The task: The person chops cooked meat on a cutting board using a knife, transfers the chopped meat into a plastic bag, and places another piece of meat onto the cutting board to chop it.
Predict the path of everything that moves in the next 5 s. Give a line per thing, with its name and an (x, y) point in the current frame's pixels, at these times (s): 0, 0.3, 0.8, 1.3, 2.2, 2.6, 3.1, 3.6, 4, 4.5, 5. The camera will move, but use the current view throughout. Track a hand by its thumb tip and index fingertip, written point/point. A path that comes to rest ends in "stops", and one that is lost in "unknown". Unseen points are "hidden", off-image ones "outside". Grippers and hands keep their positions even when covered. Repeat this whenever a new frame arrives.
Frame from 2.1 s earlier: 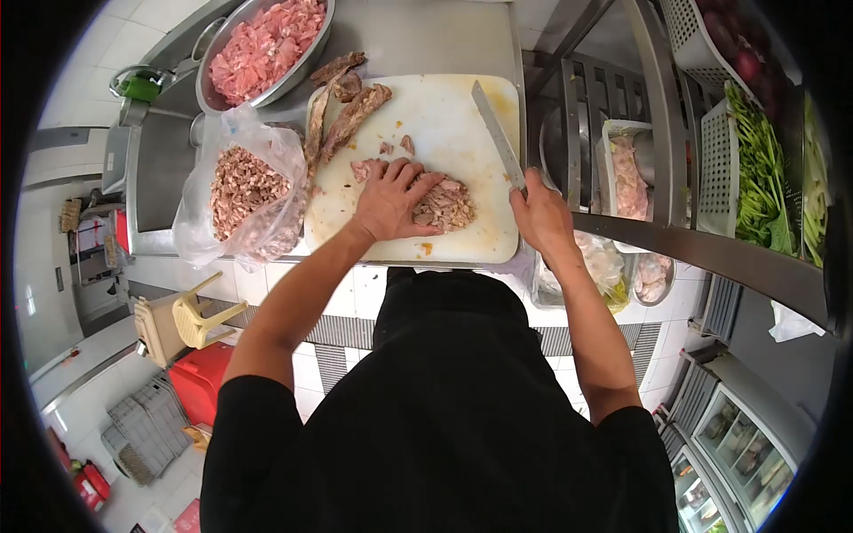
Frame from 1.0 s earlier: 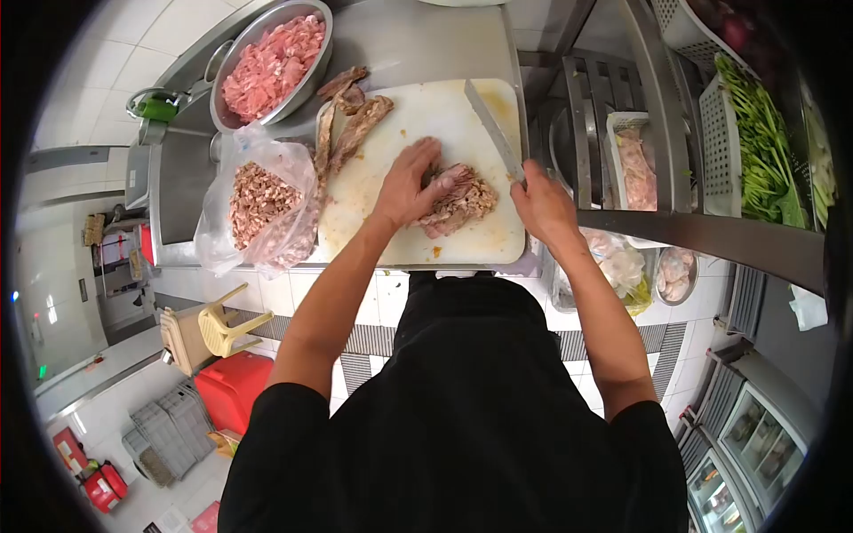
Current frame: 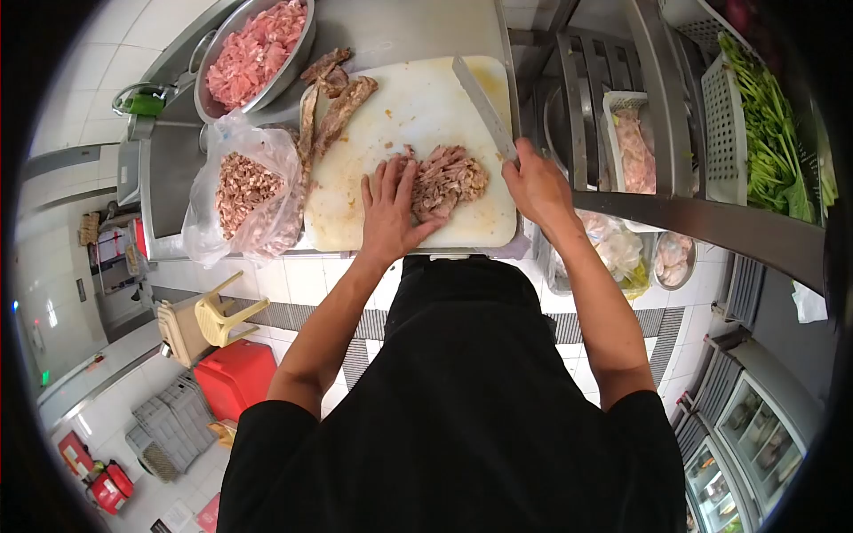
large kitchen knife: (489, 116) (488, 116) (490, 117) (489, 116) (487, 116) (491, 116) (482, 160) (503, 187) (451, 126) (470, 169) (476, 188)
pile of cut cooked meat: (441, 183) (444, 176) (428, 183) (427, 184) (426, 185) (435, 182) (426, 183) (426, 183) (424, 183) (430, 182) (431, 181)
left hand: (443, 217)/(408, 157) (458, 207)/(433, 144) (469, 178)/(450, 153) (387, 153)/(356, 128) (403, 114)/(401, 113) (459, 168)/(432, 126) (471, 173)/(450, 139) (464, 168)/(459, 151) (462, 168)/(458, 156) (453, 169)/(448, 157) (444, 171)/(439, 160)
right hand: (508, 160)/(518, 152) (508, 159)/(519, 152) (509, 160)/(520, 155) (511, 159)/(520, 153) (508, 160)/(517, 152) (510, 159)/(522, 151) (500, 208)/(511, 199) (531, 235)/(542, 230) (477, 164)/(487, 159) (497, 214)/(506, 204) (507, 231)/(517, 220)

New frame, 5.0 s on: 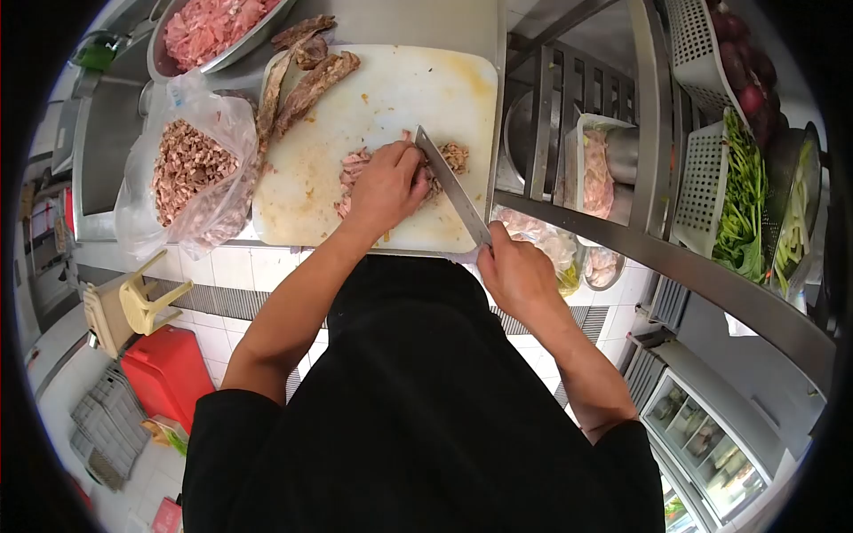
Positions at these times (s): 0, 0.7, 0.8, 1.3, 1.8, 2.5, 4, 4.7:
large kitchen knife: (458, 197) (425, 163) (403, 129) (403, 135) (445, 200) (418, 177) (440, 208) (428, 195)
pile of cut cooked meat: (399, 177) (401, 175) (399, 176) (399, 175) (408, 172) (414, 171) stops
left hand: (421, 172)/(418, 159) (413, 173)/(412, 162) (411, 174)/(409, 163) (414, 170)/(407, 162) (406, 179)/(398, 160) (400, 177)/(396, 167) (404, 187)/(394, 168) (398, 187)/(394, 171)
right hand: (486, 246)/(495, 235) (453, 211)/(462, 204) (433, 176)/(441, 165) (433, 178)/(443, 171) (473, 247)/(483, 233) (446, 222)/(453, 212) (472, 253)/(484, 249) (462, 244)/(472, 235)

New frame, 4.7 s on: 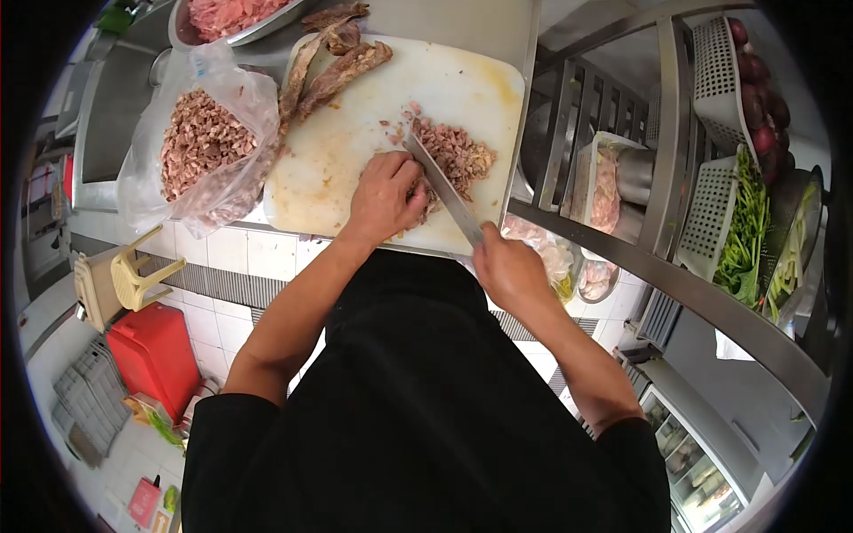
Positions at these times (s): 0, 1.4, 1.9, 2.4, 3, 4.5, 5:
large kitchen knife: (449, 196) (449, 125) (451, 207) (440, 201) (425, 198) (393, 159) (386, 157)
left hand: (419, 184)/(417, 168) (414, 182)/(411, 170) (411, 183)/(406, 169) (402, 184)/(398, 167) (400, 190)/(396, 172) (396, 198)/(395, 176) (392, 199)/(390, 177)
right hand: (478, 248)/(488, 240) (472, 178)/(482, 177) (481, 250)/(491, 243) (471, 240)/(477, 232) (456, 244)/(463, 238) (429, 199)/(435, 194) (422, 199)/(430, 194)

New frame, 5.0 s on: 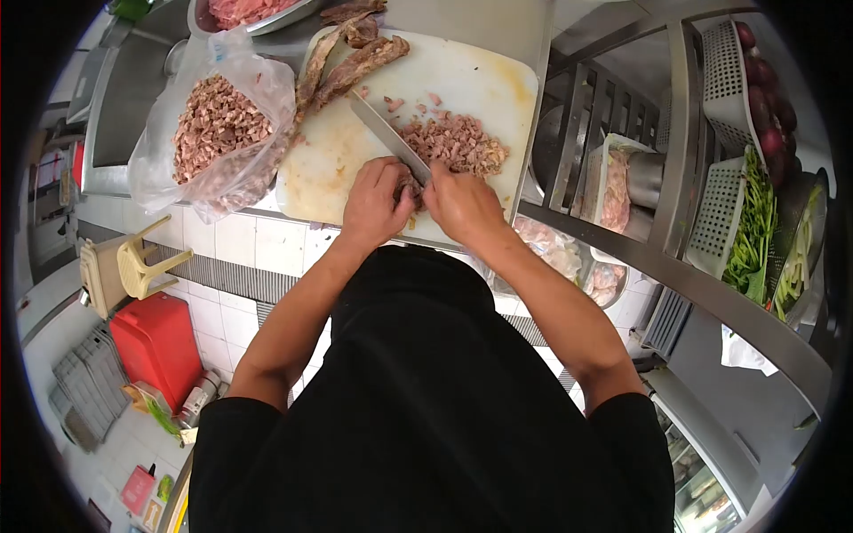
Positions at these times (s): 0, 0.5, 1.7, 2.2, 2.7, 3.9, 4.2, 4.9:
large kitchen knife: (401, 148) (395, 154) (420, 171) (406, 187) (401, 190) (388, 169) (431, 222) (407, 206)
left hand: (405, 189)/(404, 168) (402, 191)/(398, 172) (383, 210)/(390, 182) (390, 191)/(389, 177) (388, 197)/(385, 187) (380, 214)/(385, 198) (379, 207)/(379, 191) (369, 213)/(377, 196)
right hand: (435, 190)/(443, 186) (428, 188)/(437, 182) (451, 207)/(462, 199) (443, 223)/(452, 218) (433, 221)/(441, 211) (423, 204)/(431, 196) (469, 259)/(479, 255) (445, 246)/(451, 238)

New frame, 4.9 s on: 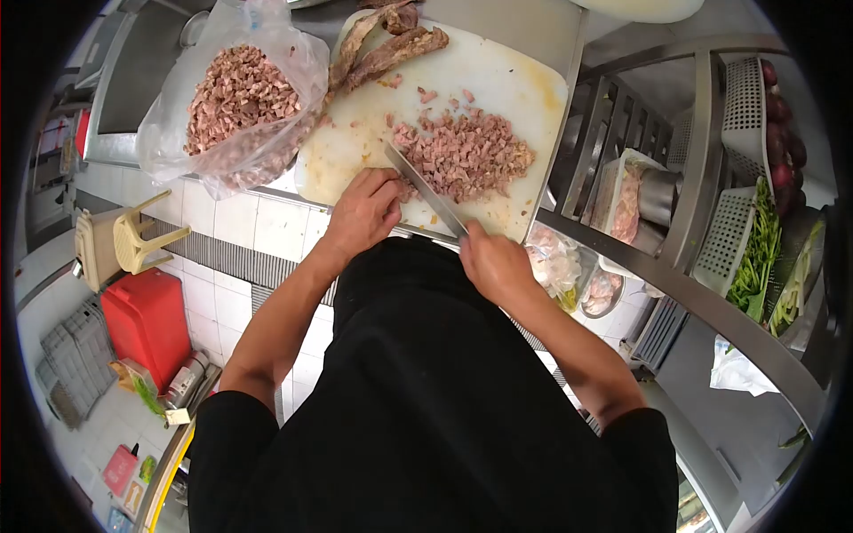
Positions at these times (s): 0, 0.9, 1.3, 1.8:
large kitchen knife: (433, 200) (434, 220) (449, 149) (497, 131)
left hand: (393, 203)/(403, 187) (396, 200)/(396, 190) (388, 161)/(373, 131) (446, 156)/(455, 137)
right hand: (468, 243)/(474, 236) (470, 257)/(477, 255) (482, 195)/(489, 187) (538, 170)/(539, 161)

